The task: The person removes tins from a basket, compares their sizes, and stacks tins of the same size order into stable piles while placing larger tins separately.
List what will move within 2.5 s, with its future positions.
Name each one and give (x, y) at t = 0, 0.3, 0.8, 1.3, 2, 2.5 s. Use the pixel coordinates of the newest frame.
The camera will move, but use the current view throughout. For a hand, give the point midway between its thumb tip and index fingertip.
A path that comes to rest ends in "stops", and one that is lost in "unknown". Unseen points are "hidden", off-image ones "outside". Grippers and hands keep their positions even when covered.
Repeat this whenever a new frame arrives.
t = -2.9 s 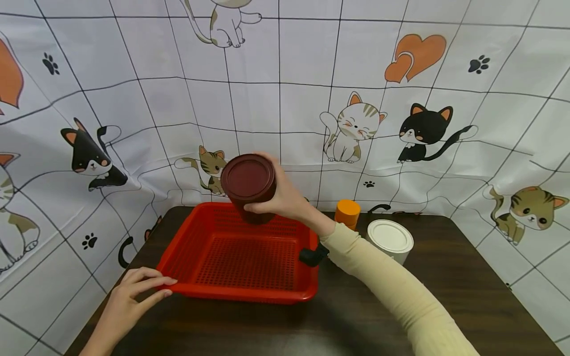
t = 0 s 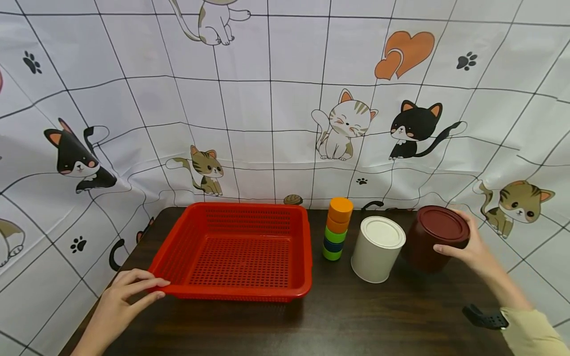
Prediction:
dark red tin: (436, 238) (432, 244) (427, 253) (424, 255) (425, 253) (425, 250)
right hand: (438, 227) (434, 233) (429, 239) stops

